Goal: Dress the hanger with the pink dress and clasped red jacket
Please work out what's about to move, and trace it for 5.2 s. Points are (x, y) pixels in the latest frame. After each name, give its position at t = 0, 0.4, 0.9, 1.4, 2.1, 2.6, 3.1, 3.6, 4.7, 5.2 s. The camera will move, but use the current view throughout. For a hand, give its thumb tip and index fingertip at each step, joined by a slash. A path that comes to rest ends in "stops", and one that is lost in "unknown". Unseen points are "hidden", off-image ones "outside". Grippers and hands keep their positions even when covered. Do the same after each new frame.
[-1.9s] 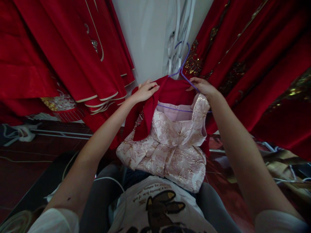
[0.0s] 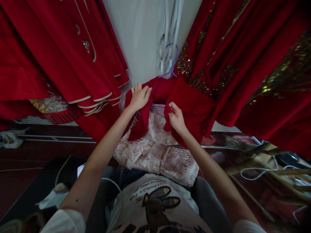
red jacket with pearl clasps: (173, 104) (170, 104) (168, 104) (166, 104) (167, 104) (167, 105) (168, 106) (169, 108) (169, 112) (170, 111)
left hand: (153, 89)/(150, 93) (160, 110)/(158, 112) (159, 111)/(158, 107) (160, 113)/(161, 111) (165, 112)/(162, 113) (164, 113)/(163, 114) (162, 114)/(165, 112) (163, 118)/(168, 112) (146, 122)/(145, 118) (145, 115)/(143, 114)
right hand: (169, 115)/(168, 113) (172, 117)/(168, 110) (164, 118)/(168, 106) (166, 113)/(167, 109) (167, 111)/(167, 103) (166, 113)/(166, 105) (163, 126)/(169, 104) (171, 124)/(176, 115) (170, 125)/(170, 121) (151, 120)/(155, 115)

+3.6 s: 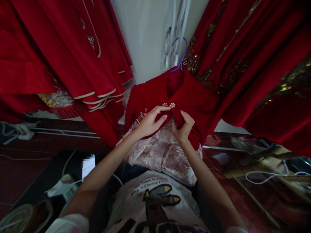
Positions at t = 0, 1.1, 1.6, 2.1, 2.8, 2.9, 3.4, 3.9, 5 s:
red jacket with pearl clasps: (173, 106) (173, 109) (173, 109) (173, 110) (173, 111) (173, 111) (173, 111) (173, 111) (172, 113)
left hand: (166, 116)/(171, 110) (148, 119)/(148, 115) (148, 112)/(146, 111) (149, 115)/(148, 111) (148, 114)/(148, 110) (147, 114)/(147, 110) (144, 114)/(143, 110) (140, 136)/(140, 126) (150, 139)/(150, 136)
right hand: (174, 122)/(180, 113) (174, 123)/(173, 119) (154, 117)/(158, 112) (150, 112)/(153, 107) (150, 112)/(151, 107) (150, 112)/(151, 107) (155, 118)/(155, 116) (157, 134)/(157, 129) (166, 140)/(166, 134)

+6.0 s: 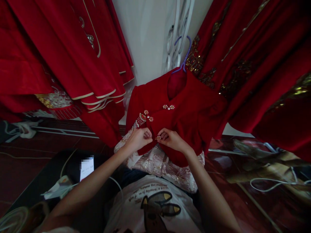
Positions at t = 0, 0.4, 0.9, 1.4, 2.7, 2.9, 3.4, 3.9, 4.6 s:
left hand: (150, 139)/(152, 137) (152, 139)/(155, 138) (154, 138)/(156, 135) (155, 136)/(154, 135) (150, 135)/(150, 133) (153, 139)/(152, 136) (153, 138)/(152, 137) (154, 138)/(153, 138) (149, 117)/(150, 115)
right hand: (159, 141)/(159, 137) (159, 140)/(160, 136) (159, 138)/(159, 133) (157, 134)/(155, 132) (165, 130)/(161, 128) (163, 135)/(158, 132) (161, 137)/(157, 135) (157, 137)/(157, 136) (163, 141)/(164, 139)

